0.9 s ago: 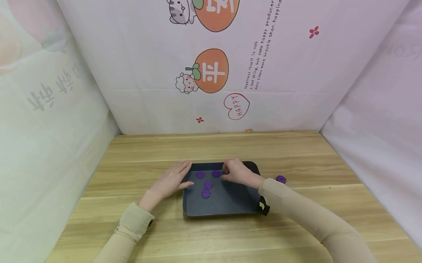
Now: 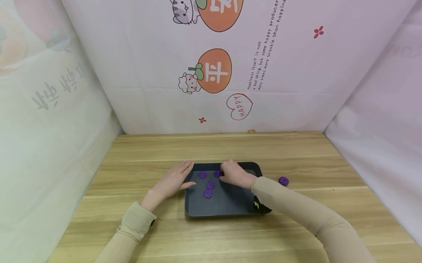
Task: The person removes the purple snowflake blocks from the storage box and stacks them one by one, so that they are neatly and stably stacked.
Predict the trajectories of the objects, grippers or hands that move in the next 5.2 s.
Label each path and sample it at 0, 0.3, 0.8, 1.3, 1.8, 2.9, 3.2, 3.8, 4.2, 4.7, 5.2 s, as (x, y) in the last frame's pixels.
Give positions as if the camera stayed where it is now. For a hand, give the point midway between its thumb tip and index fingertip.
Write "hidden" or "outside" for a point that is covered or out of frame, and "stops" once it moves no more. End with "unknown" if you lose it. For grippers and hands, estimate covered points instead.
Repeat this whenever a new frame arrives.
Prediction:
purple snowflake block: (218, 174) (218, 174) (218, 175) (219, 177) (219, 177) (228, 177) (234, 177) (246, 171) (256, 170) (265, 169) (275, 172)
right hand: (226, 178) (226, 178) (226, 177) (227, 179) (226, 178) (235, 177) (241, 176) (254, 173) (263, 171) (272, 171) (282, 175)

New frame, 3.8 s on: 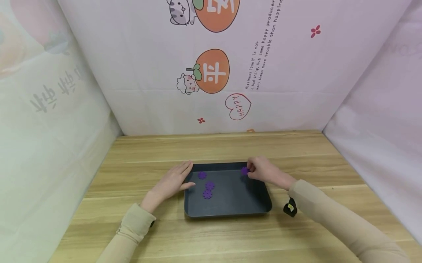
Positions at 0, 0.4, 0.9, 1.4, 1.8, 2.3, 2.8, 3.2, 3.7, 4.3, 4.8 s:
purple snowflake block: (245, 171) (255, 169) (264, 168) (274, 171) (281, 175) (282, 177) stops
right hand: (253, 172) (262, 171) (271, 171) (281, 174) (288, 177) (291, 180) (291, 181) (291, 181) (290, 180) (279, 174) (268, 171)

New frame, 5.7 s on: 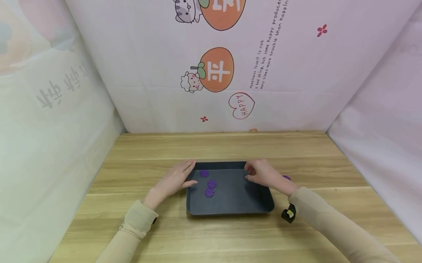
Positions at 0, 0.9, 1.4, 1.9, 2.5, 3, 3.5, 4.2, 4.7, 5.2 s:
purple snowflake block: (212, 185) (212, 185) (212, 185) (212, 185) (212, 184) (212, 184) (213, 185) (216, 184) (216, 184) (225, 180)
right hand: (251, 174) (234, 180) (225, 181) (220, 183) (219, 184) (218, 184) (219, 183) (222, 184) (223, 183) (232, 180)

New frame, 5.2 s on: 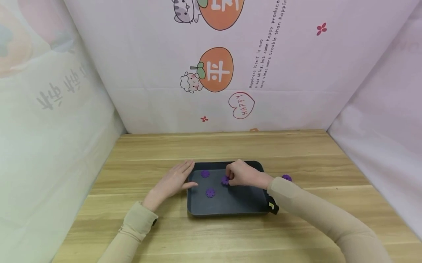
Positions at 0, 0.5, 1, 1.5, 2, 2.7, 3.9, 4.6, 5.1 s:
purple snowflake block: (226, 180) (238, 178) (254, 171) (269, 169) (279, 170) (286, 175) stops
right hand: (232, 180) (245, 178) (261, 173) (275, 171) (286, 173) (294, 177) (293, 178) (290, 174) (276, 171)

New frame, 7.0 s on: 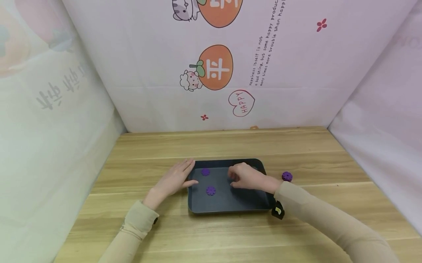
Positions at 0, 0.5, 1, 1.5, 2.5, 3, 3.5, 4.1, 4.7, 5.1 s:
purple snowflake block: (211, 191) (211, 191) (211, 191) (211, 191) (211, 190) (211, 190) (218, 187) (232, 182) (247, 176) (260, 170)
right hand: (234, 181) (225, 185) (220, 189) (217, 190) (216, 190) (217, 189) (224, 187) (239, 181) (255, 176) (267, 172)

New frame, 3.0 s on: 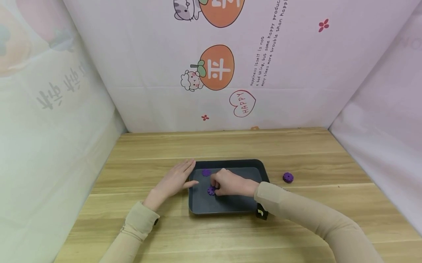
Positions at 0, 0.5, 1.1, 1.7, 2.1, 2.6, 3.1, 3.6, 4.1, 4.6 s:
purple snowflake block: (212, 191) (218, 188) (233, 183) (249, 176) (261, 171) (273, 169) (283, 169) (287, 173) stops
right hand: (218, 190) (225, 187) (240, 182) (256, 177) (268, 172) (281, 172) (290, 171) (295, 174) stops

